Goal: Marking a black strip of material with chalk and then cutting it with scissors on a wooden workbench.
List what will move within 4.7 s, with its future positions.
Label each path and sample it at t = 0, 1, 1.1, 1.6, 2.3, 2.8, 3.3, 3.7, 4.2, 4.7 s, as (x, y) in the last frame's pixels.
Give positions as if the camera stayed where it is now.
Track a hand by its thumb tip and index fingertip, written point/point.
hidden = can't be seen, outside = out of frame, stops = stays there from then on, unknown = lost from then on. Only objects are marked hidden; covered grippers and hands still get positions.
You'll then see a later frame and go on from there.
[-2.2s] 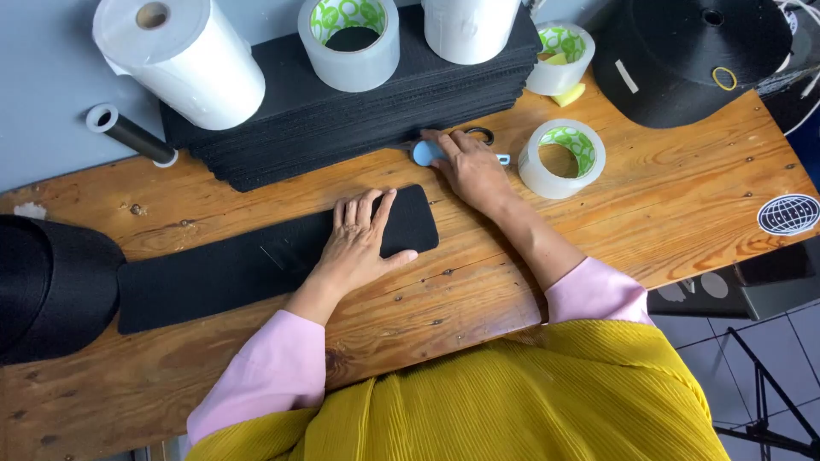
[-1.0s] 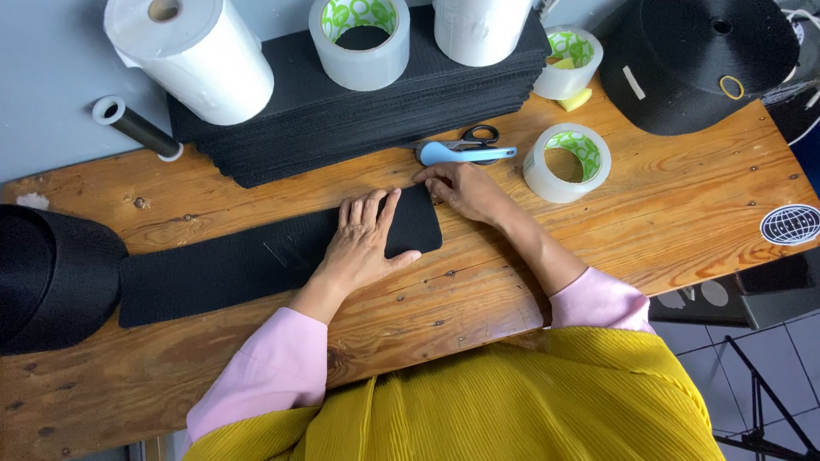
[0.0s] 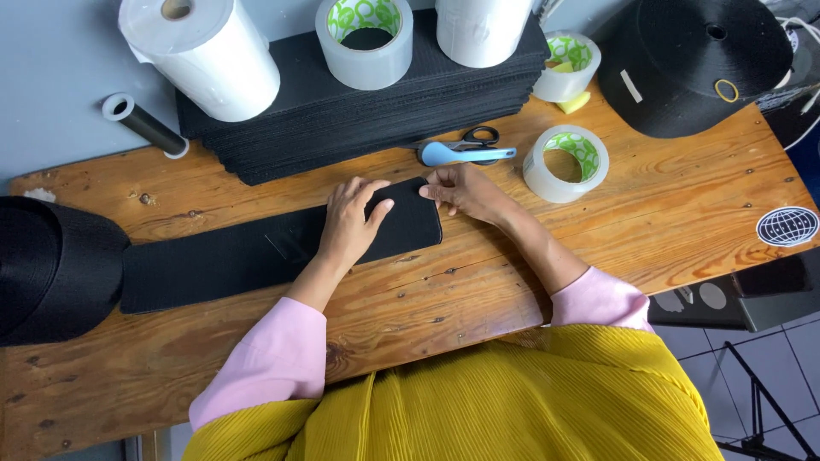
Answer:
left hand: (391, 201)/(388, 181) (424, 249)/(409, 182) (425, 249)/(409, 183) (427, 250)/(410, 183) (424, 236)/(403, 176) (406, 187)/(396, 180) stops
right hand: (423, 194)/(425, 196) (427, 192)/(425, 196) (427, 190)/(426, 196) (428, 193)/(423, 195) (432, 187)/(424, 187) (436, 184)/(426, 189) (441, 215)/(441, 231) (437, 209)/(441, 224) (430, 193)/(430, 199) (430, 194)/(428, 197)

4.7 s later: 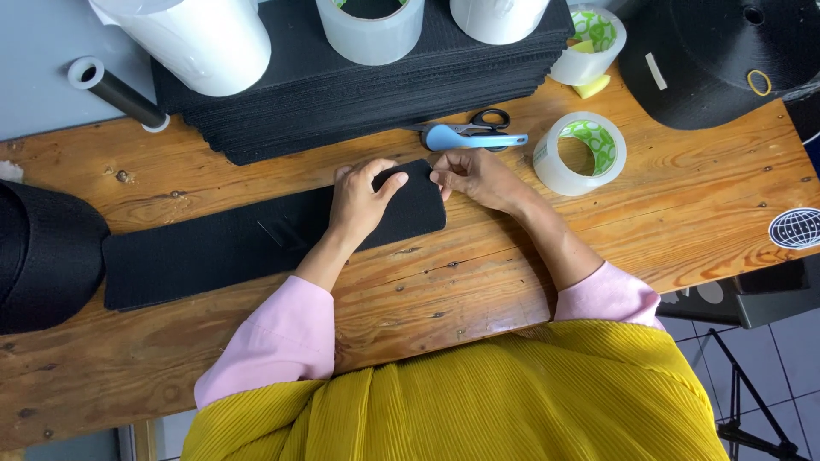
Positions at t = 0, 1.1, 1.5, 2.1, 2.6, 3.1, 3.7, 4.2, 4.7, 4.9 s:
right hand: (433, 181)/(431, 184) (433, 171)/(429, 173) (439, 189)/(431, 184) (422, 193)/(430, 203) (419, 187)/(426, 196) (416, 191)/(428, 202) (422, 184)/(429, 205) (430, 199)/(435, 212) stops

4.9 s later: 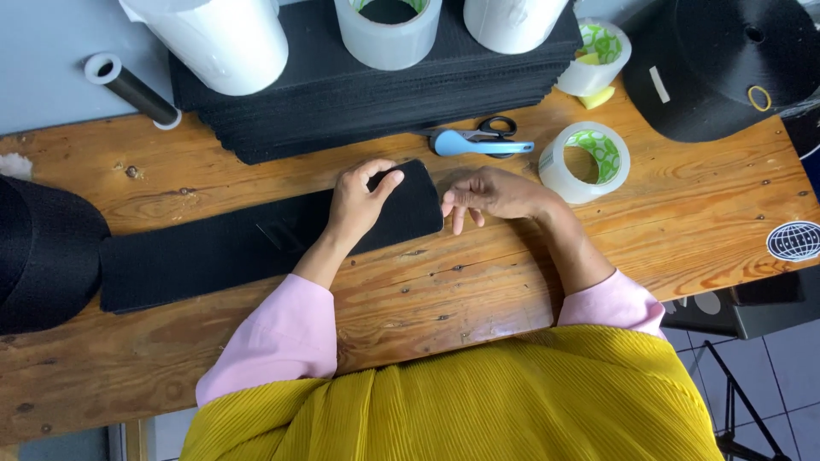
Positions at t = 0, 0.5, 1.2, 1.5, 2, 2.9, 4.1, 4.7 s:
right hand: (442, 199)/(442, 216) (438, 212)/(440, 219) (434, 216)/(439, 228) (437, 218)/(439, 229) (439, 218)/(440, 229) (442, 211)/(441, 223) (438, 218)/(443, 217) (443, 219)/(446, 219)

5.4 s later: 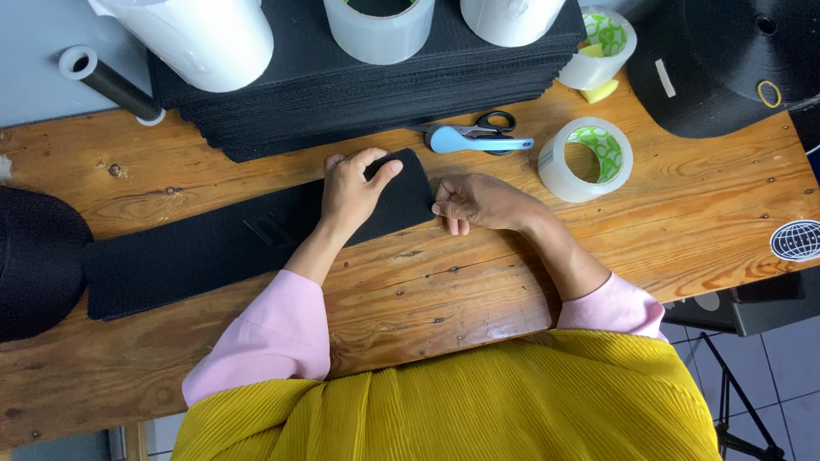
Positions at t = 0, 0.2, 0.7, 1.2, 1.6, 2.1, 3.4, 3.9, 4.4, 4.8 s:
black-handled scissors: (480, 129) (480, 129) (480, 129) (480, 129) (480, 129) (480, 129) (480, 129) (480, 129) (474, 135) (478, 156)
light blue chalk marker: (477, 142) (477, 142) (477, 142) (477, 142) (477, 142) (477, 142) (538, 148) (557, 171) stops
clear tape roll with green core: (586, 159) (586, 159) (586, 159) (586, 159) (586, 159) (586, 159) (608, 150) (620, 153) stops
right hand: (435, 215)/(439, 216) (433, 213)/(438, 214) (437, 210)/(441, 210) (451, 188)/(450, 192) (444, 192)/(443, 196) (434, 200)/(436, 199) (530, 155)/(542, 150) (506, 138)/(511, 127) (500, 154)/(506, 134) (505, 161)/(509, 140)

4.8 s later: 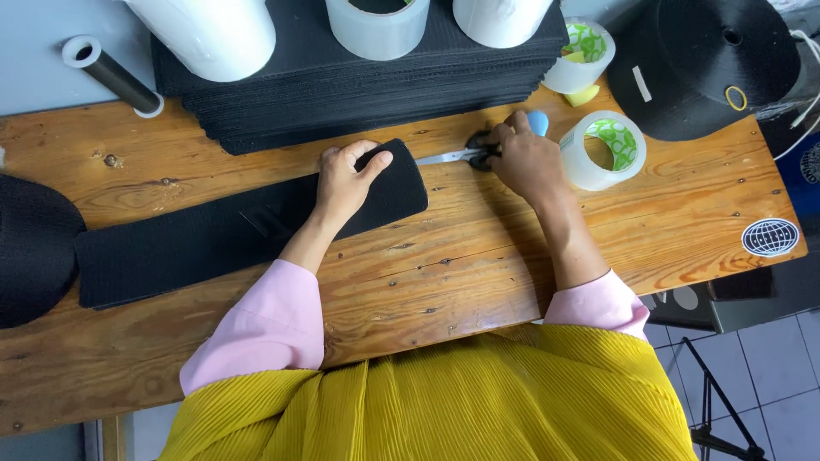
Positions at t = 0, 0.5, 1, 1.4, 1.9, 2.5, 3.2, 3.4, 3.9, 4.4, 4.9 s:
black-handled scissors: (469, 154) (479, 154) (449, 210) (455, 208) (438, 220) (434, 219) (431, 212) (430, 210) (426, 211) stops
right hand: (494, 161)/(499, 141) (492, 187)/(491, 181) (450, 241)/(452, 239) (449, 233)/(454, 255) (433, 248)/(453, 268) (440, 257)/(459, 266) (428, 250)/(446, 256) (428, 256)/(445, 256) stops

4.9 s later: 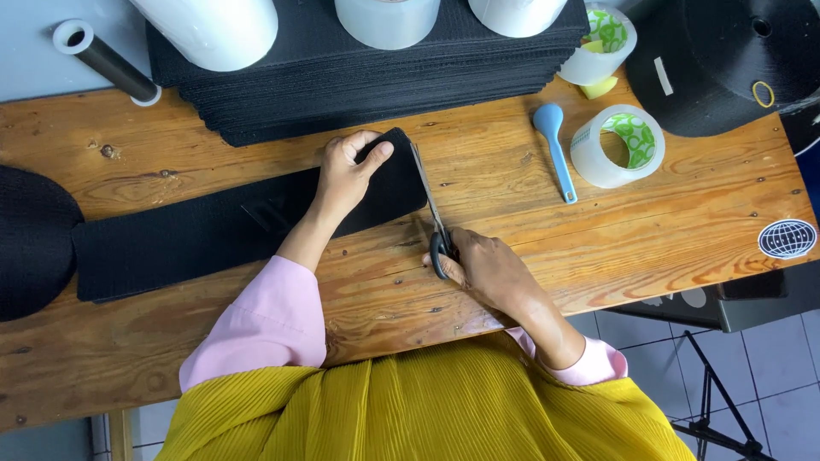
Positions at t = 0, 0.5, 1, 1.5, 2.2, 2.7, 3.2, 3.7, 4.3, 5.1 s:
black strip with embossed logo: (252, 218) (254, 220) (254, 221) (254, 220) (312, 222) (367, 184) (370, 181) (367, 179) (364, 174) (364, 163)
black-handled scissors: (436, 218) (461, 178) (468, 143) stops
left hand: (395, 142)/(392, 141) (396, 145)/(390, 144) (396, 150)/(388, 144) (400, 153)/(389, 145) (378, 169)/(381, 142) (304, 221)/(298, 177) (239, 221)/(202, 183) (216, 212)/(190, 225) (205, 202)/(200, 196) (195, 181)/(184, 167)
right hand: (432, 258)/(452, 260) (475, 218)/(491, 209) (498, 164)/(512, 147) (414, 172)/(420, 188) (459, 151)/(468, 168) (513, 127)/(523, 143) (523, 124)/(531, 141) (519, 124)/(531, 143) (518, 124)/(540, 141) (520, 121)/(544, 136)

